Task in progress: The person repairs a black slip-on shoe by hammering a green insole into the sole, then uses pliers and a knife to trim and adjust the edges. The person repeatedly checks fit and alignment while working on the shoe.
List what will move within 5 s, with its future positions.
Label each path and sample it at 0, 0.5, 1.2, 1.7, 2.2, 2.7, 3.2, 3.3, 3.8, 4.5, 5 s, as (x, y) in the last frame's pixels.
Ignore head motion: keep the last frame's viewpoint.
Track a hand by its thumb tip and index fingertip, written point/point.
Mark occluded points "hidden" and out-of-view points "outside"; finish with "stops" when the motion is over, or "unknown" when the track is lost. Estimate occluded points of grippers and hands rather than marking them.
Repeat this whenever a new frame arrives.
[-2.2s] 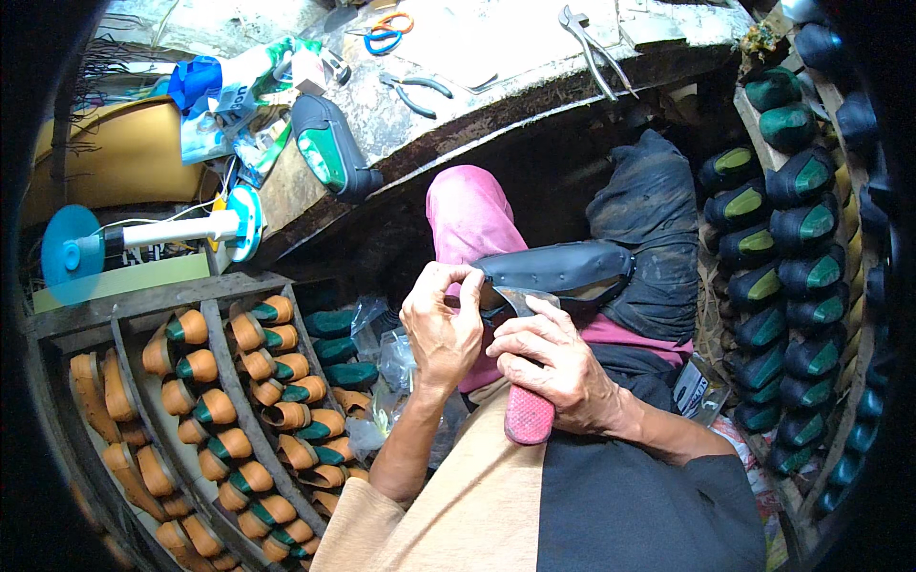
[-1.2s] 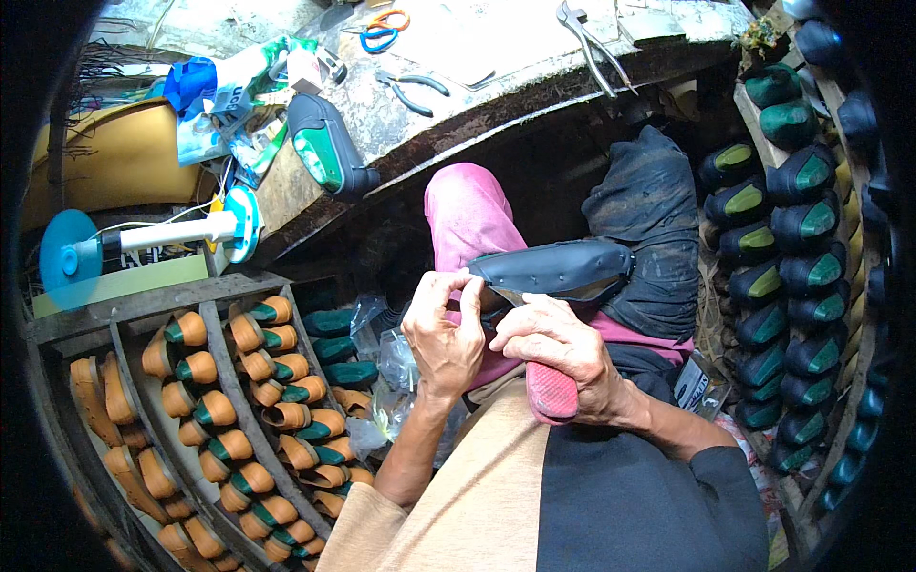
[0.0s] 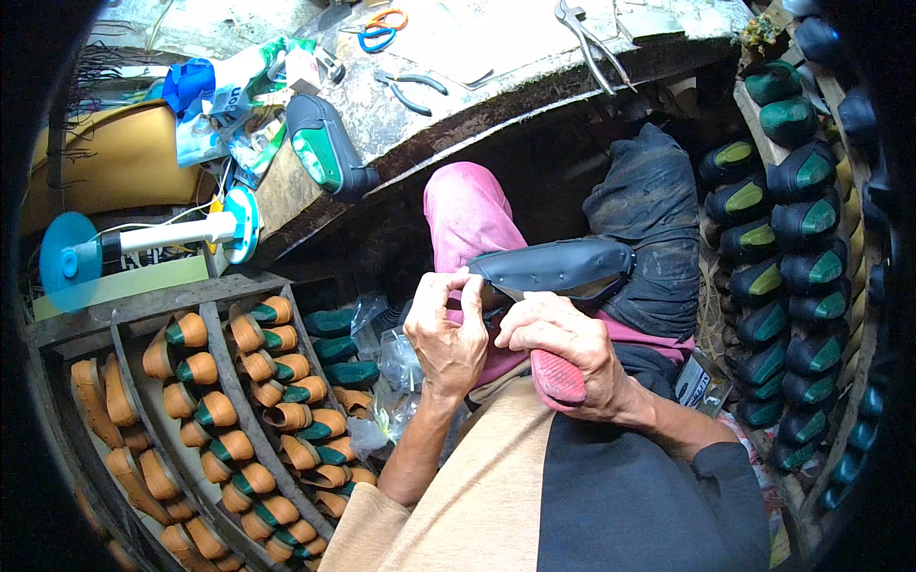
red-handled knife: (555, 372) (557, 371) (573, 361) (560, 382) (539, 388) (530, 396) (541, 374) (541, 389) (528, 391) (620, 329) (680, 275)
left hand: (475, 282)/(467, 278) (476, 282)/(468, 279) (483, 297)/(479, 288) (470, 293)/(466, 290) (471, 290)/(467, 287) (473, 288)/(466, 287) (468, 280)/(463, 284) (467, 284)/(463, 285) (470, 283)/(464, 284) (463, 268)/(467, 267) (517, 151)/(507, 133)
right hand: (525, 376)/(509, 348) (523, 381)/(509, 348) (541, 370)/(528, 343) (525, 388)/(515, 359) (512, 399)/(503, 362) (516, 401)/(499, 367) (525, 378)/(515, 348) (525, 385)/(513, 356) (517, 391)/(496, 362) (601, 311)/(598, 286) (669, 277)/(681, 267)

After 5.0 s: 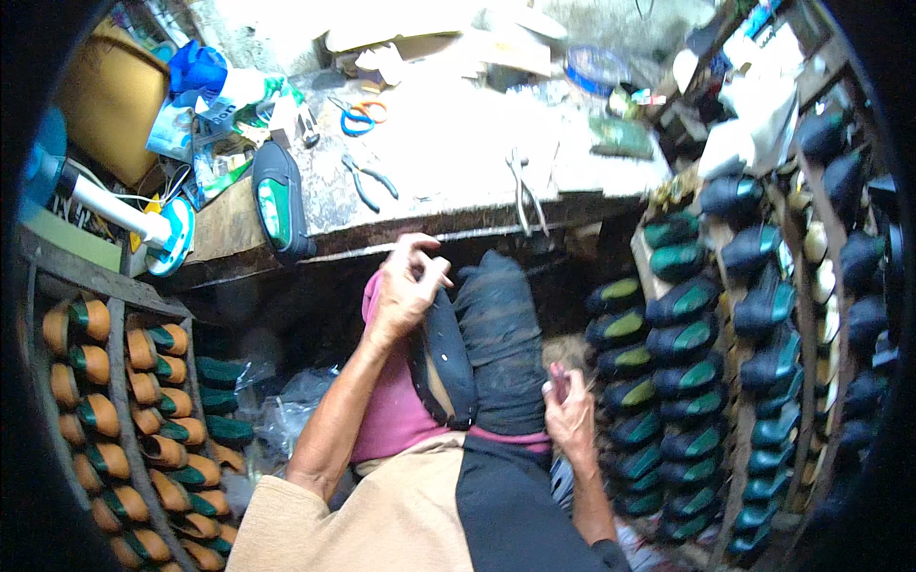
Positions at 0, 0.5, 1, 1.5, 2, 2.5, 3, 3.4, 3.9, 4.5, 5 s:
black slip-on shoe with green trim on a last: (444, 357) (449, 379) (451, 373) (451, 365) (454, 375) (446, 368) (444, 365) (446, 376) (448, 372) (446, 364) (447, 360)
red-handled knife: (558, 382) (551, 302) (557, 130) (544, 130) (551, 139) stops
left hand: (439, 264)/(435, 246) (466, 305)/(470, 299) (469, 289)/(469, 278) (472, 288)/(466, 283) (459, 301)/(456, 297) (429, 296)/(435, 297) (429, 282)/(436, 284) (437, 309)/(459, 292) (435, 305)/(457, 294) (417, 288)/(449, 275) (444, 298)/(463, 275)
right hand: (548, 384)/(559, 377) (540, 322)/(559, 289) (552, 148)/(567, 130) (545, 149)/(556, 138) (469, 307)/(468, 299) (463, 292)/(462, 292) (466, 282)/(467, 288) (460, 305)/(463, 311) (460, 311)/(463, 309) (474, 296)/(457, 293) (474, 297)/(477, 301)

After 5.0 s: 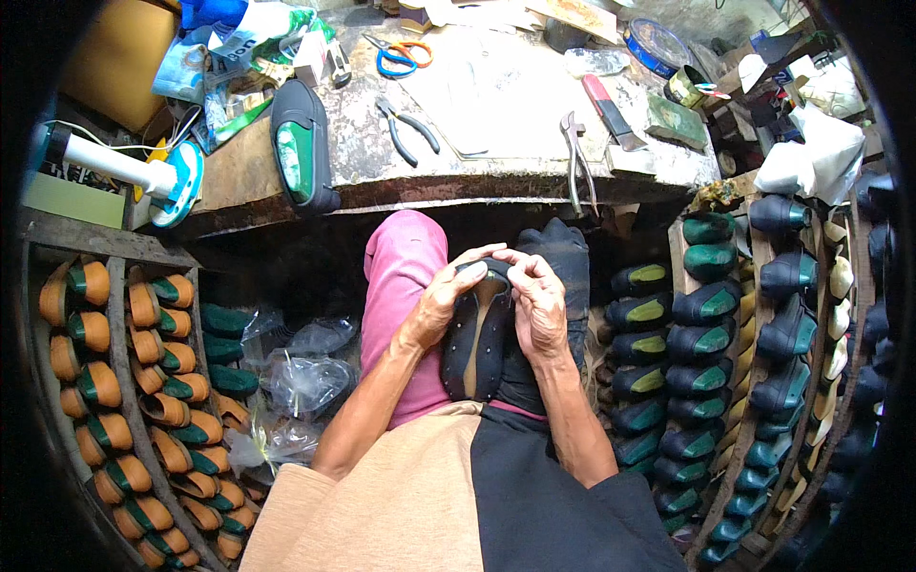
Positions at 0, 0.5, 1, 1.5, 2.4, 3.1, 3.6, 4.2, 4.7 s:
black slip-on shoe with green trim on a last: (477, 336) (475, 349) (487, 328) (482, 328) (484, 329) (491, 348) (482, 338) stops
red-handled knife: (610, 112) (610, 112) (606, 107) (609, 90) (681, 164) (614, 198) (652, 200) (614, 196) (686, 184)
left hand: (482, 270)/(501, 245) (483, 291)/(498, 265) (519, 258)/(519, 257) (514, 246)/(511, 264) (511, 245)/(513, 261) (527, 276)/(519, 275) (501, 263)/(503, 256) (495, 282)/(507, 258) (497, 280)/(508, 257)
right hand: (512, 272)/(515, 276) (502, 285)/(505, 293) (613, 137)/(618, 129) (611, 117)/(631, 95) (655, 153)/(657, 161) (620, 194)/(617, 175) (657, 185)/(652, 179) (625, 198)/(622, 171) (668, 157)/(665, 159)

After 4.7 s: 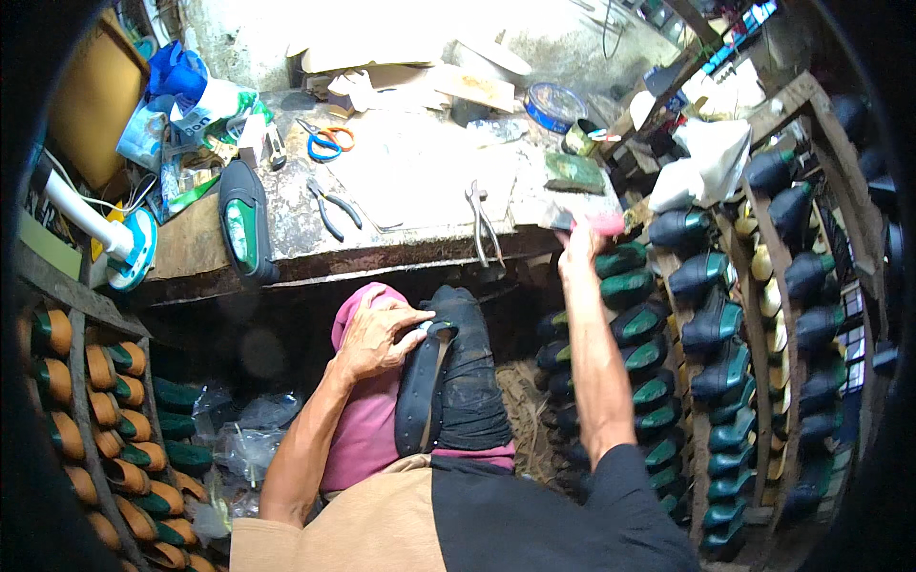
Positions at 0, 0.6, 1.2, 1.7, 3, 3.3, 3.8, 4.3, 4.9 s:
black slip-on shoe with green trim on a last: (422, 389) (426, 388) (423, 393) (422, 393) (426, 405) (410, 417) (404, 372) (406, 372) (381, 365)
red-handled knife: (587, 225) (533, 322) (500, 324) (499, 322) (491, 363) (556, 404) (527, 387) (495, 388) (462, 354)
left hand: (423, 336)/(430, 315) (425, 335)/(435, 315) (429, 342)/(436, 319) (429, 341)/(434, 320) (446, 324)/(439, 331) (454, 353)/(444, 345) (313, 327)/(344, 325) (364, 346)/(349, 329) (367, 367)/(350, 332)
right hand: (567, 205)/(566, 207) (544, 295)/(521, 315) (503, 297)/(486, 317) (487, 305)/(479, 324) (459, 361)/(463, 367) (525, 398)/(520, 406) (500, 380)/(493, 387) (464, 381)/(462, 393) (430, 356)/(420, 358)

